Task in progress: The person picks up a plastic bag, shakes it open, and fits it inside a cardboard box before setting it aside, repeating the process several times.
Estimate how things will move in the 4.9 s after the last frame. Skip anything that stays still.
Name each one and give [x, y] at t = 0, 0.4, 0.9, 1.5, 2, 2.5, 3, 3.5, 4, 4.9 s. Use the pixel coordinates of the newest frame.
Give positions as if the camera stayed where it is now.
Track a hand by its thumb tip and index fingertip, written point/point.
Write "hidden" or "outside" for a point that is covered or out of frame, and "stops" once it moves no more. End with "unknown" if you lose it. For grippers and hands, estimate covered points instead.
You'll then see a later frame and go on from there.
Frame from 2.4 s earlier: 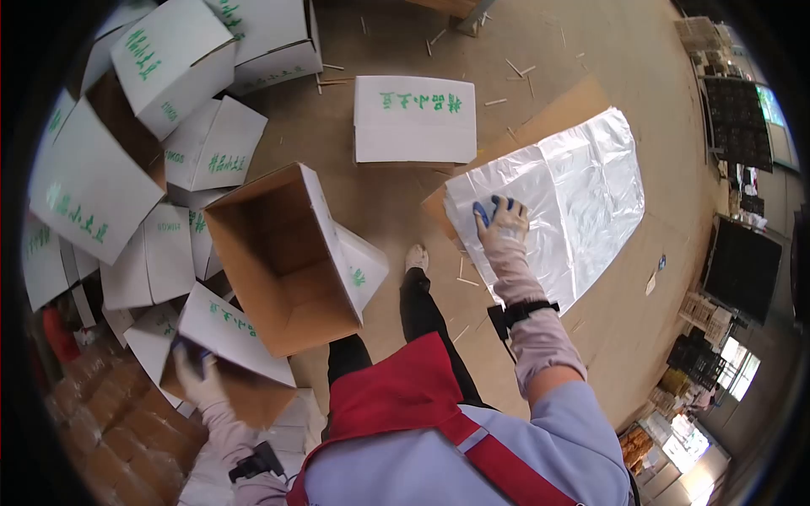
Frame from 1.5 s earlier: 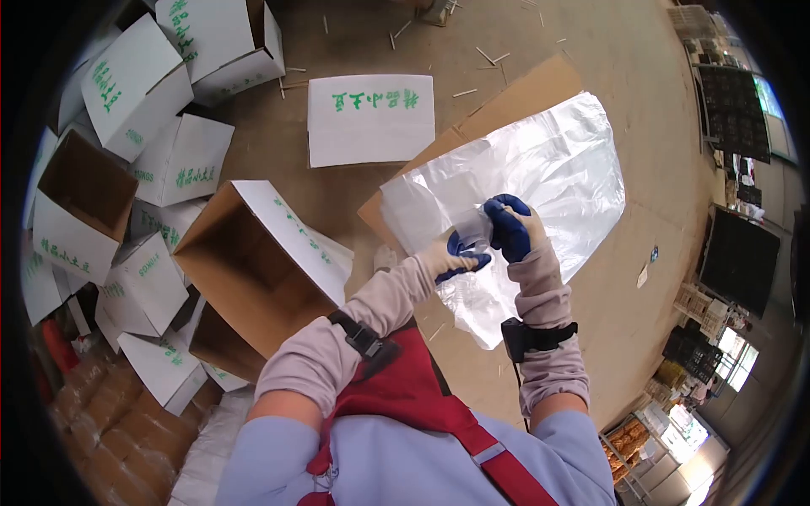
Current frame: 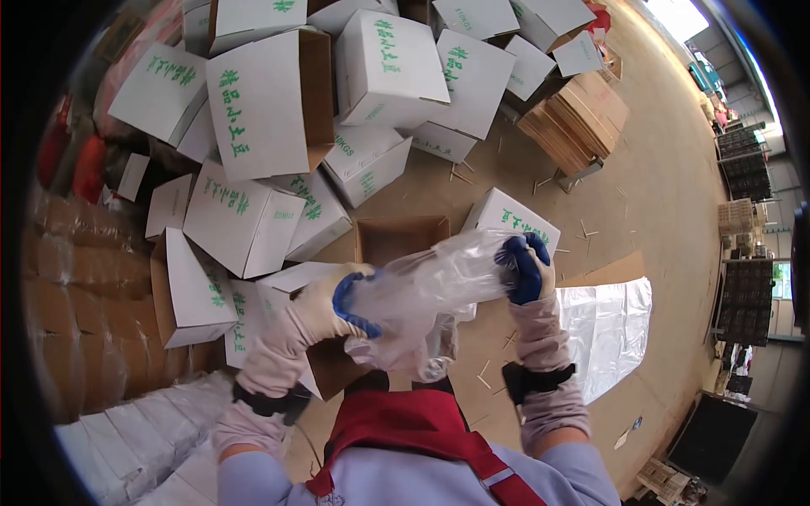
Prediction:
white cardboard box with green lettering: [401, 247] [401, 247] [401, 247] [401, 247] [401, 247] [405, 259] [431, 247] [395, 284] [368, 291] [504, 296]
white cardboard box with green lettering: [513, 228] [513, 228] [513, 228] [513, 228] [513, 228] [513, 228] [509, 236] [506, 157] [425, 315] [425, 316]
clear plastic bag: [424, 297] [395, 315] [416, 315] [409, 273] [395, 283] [388, 287] [381, 285] [393, 294] [375, 238] hidden
left hand: [367, 313]/[366, 270] [288, 260]/[291, 249] [296, 289]/[302, 290] [358, 261]/[357, 263] [375, 367]/[369, 361] [352, 344]/[351, 332] [357, 302]/[363, 298] [361, 307]/[365, 304] [366, 320]/[373, 312] [387, 233]/[380, 221]
right hand: [509, 256]/[504, 243] [495, 338]/[495, 324] [535, 293]/[531, 289] [456, 282]/[456, 284] [450, 350]/[454, 350] [494, 307]/[489, 304] [506, 260]/[501, 257] [520, 181]/[520, 176] [471, 376]/[484, 359] [477, 344]/[489, 329]

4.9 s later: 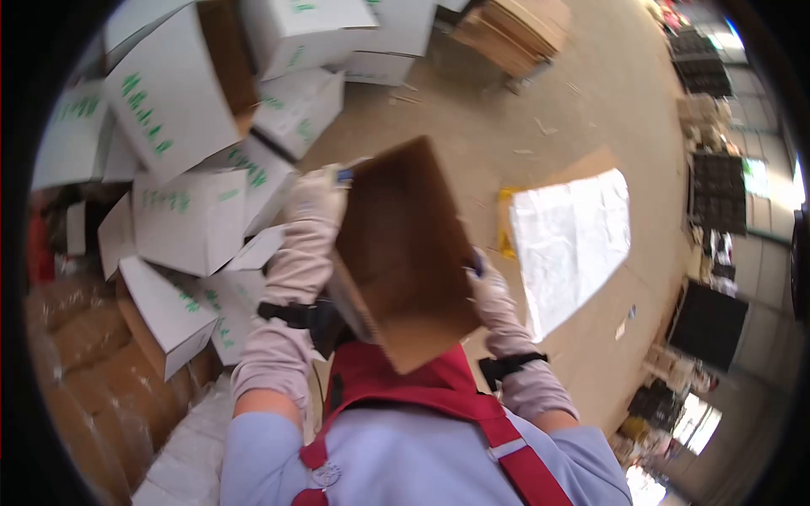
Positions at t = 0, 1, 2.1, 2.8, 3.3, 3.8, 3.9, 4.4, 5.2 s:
clear plastic bag: hidden [577, 230] [617, 234] [407, 310] [427, 271] [395, 200] [371, 184] [376, 231] [377, 206]
left hand: [340, 177]/[329, 166] [529, 256]/[530, 240] [588, 242]/[587, 235] [229, 281]/[222, 254] [253, 320]/[262, 303] [233, 220]/[225, 215] [258, 205]/[260, 205] [331, 324]/[322, 312] [347, 298]/[340, 295]
right hand: [468, 269]/[475, 250] [535, 217]/[538, 213] [606, 247]/[605, 237] [555, 325]/[556, 301] [558, 224]/[543, 214] [505, 113]/[489, 109] [451, 127]/[441, 135] [479, 226]/[474, 219] [476, 239]/[468, 240]

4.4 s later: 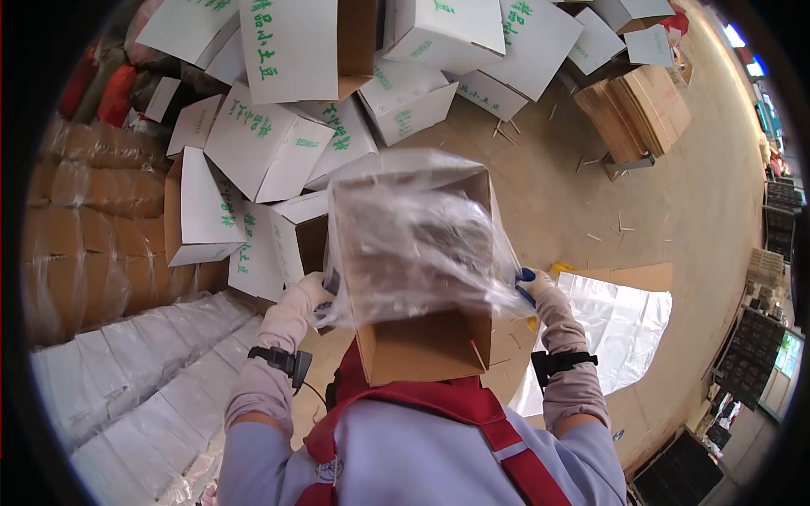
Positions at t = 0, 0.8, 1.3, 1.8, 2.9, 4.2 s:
white cardboard box with green lettering: [418, 278] [418, 278] [422, 216] [403, 264] [367, 260] hidden
white cardboard box with green lettering: [304, 238] [304, 238] [304, 248] [199, 326] [485, 279] [405, 260]
clear plastic bag: [418, 240] [441, 218] [442, 219] [412, 255] [376, 241] hidden
left hand: [335, 300]/[333, 286] [364, 287]/[361, 281] [308, 272]/[286, 257] [141, 352]/[130, 336] [338, 294]/[355, 281] [312, 192]/[308, 143]
right hand: [514, 283]/[513, 274] [507, 295]/[500, 292] [490, 242]/[497, 235] [469, 265]/[486, 229] outside/[647, 470] [566, 345]/[573, 334]

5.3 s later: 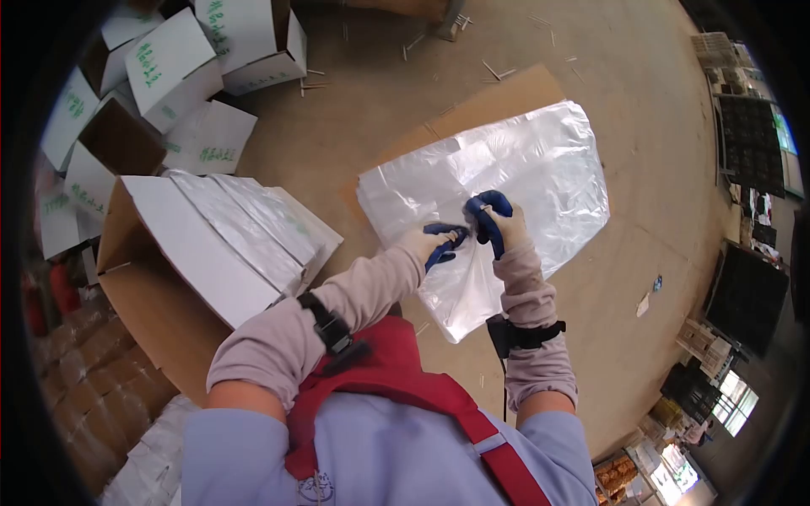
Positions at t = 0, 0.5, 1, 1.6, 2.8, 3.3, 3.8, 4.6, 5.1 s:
white cardboard box with green lettering: [268, 230] hidden hidden hidden hidden hidden hidden [296, 373] [267, 372]
white cardboard box with green lettering: [234, 240] hidden hidden hidden hidden hidden hidden [285, 380] [262, 379]
white cardboard box with green lettering: [177, 278] [177, 278] [177, 278] [177, 278] [177, 278] [177, 278] [170, 290] [249, 400] [253, 410]
white cardboard box with green lettering: [310, 238] [310, 238] [310, 238] [310, 238] [310, 238] [310, 238] [310, 238] [310, 238] [294, 224]
clear plastic bag: [481, 215] [258, 384] hidden [86, 416] [151, 281] [149, 339] [142, 316] [251, 395] [251, 409]
left hand: [457, 236]/[461, 228] [276, 322]/[256, 289] unknown
right hand: [478, 206]/[472, 202] [290, 328]/[281, 296] unknown

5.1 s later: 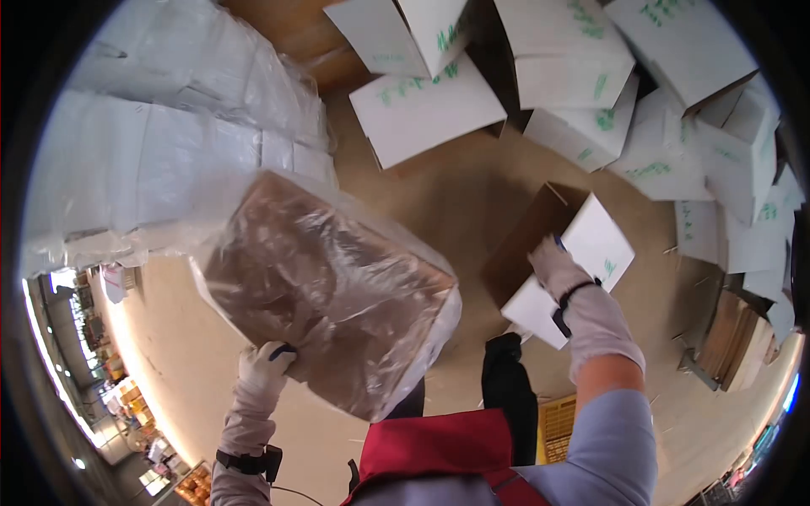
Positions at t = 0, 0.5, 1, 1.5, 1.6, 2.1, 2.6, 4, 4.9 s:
white cardboard box with green lettering: [424, 323] hidden hidden hidden hidden hidden [498, 312] stops
white cardboard box with green lettering: [405, 310] hidden hidden hidden hidden hidden [463, 289] stops
white cardboard box with green lettering: [327, 293] [368, 292] [321, 309] [450, 293] stops
white cardboard box with green lettering: [559, 263] [723, 297] [314, 333] [274, 351] [327, 328] [335, 329] [319, 283] stops
clear plastic bag: [329, 293] [330, 309] [230, 322] [176, 429] [176, 429] [450, 383] [459, 297] stops
clear plastic bag: hidden hidden hidden hidden hidden outside [614, 499] outside outside
left hand: [290, 364]/[291, 358] [324, 351]/[330, 344] [306, 397]/[315, 362] [141, 324]/[111, 292] [176, 289]/[144, 260] [188, 281]/[151, 247] [607, 487]/[626, 470] [637, 477]/[629, 477] [650, 494]/[650, 490]
right hand: [542, 268]/[538, 258] [701, 429]/[736, 387] [221, 370]/[252, 321] [322, 449]/[303, 427] [447, 436]/[486, 417] [553, 487]/[584, 468] [632, 447]/[628, 448] [640, 505]/[637, 500] [576, 490]/[578, 489]

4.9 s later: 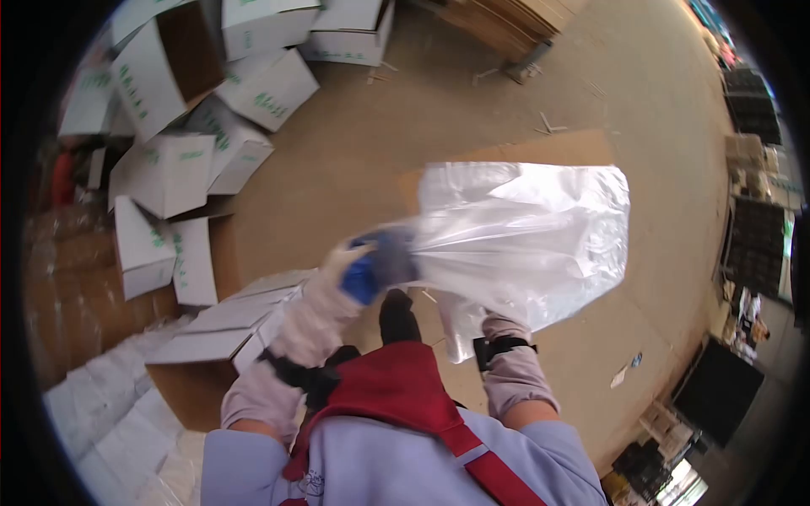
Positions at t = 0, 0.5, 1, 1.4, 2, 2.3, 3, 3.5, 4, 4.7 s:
white cardboard box with green lettering: [143, 247] [143, 247] [143, 247] [143, 247] [143, 247] [143, 247] [143, 247] [143, 247] [139, 246] [168, 234]
clear plastic bag: [506, 247] [196, 440] [157, 500] [171, 505] [205, 437] [176, 426] [209, 382] [221, 379] [232, 391] [232, 391]
left hand: [371, 244]/[388, 235] [207, 376]/[196, 357] [164, 465]/[161, 444] [202, 500]/[191, 493] [263, 470]/[265, 463] [222, 475]/[222, 470] [285, 423]/[291, 421] [301, 404]/[299, 401] [321, 427]/[328, 430] [226, 442]/[221, 459]
right hand: [480, 281]/[492, 275] [274, 431]/[263, 412] [120, 375]/[120, 371] [128, 422]/[117, 416] [147, 344]/[155, 337] [124, 319]/[130, 317] [210, 322]/[212, 313] [225, 339]/[227, 335] [126, 289]/[113, 279] [150, 308]/[144, 278]

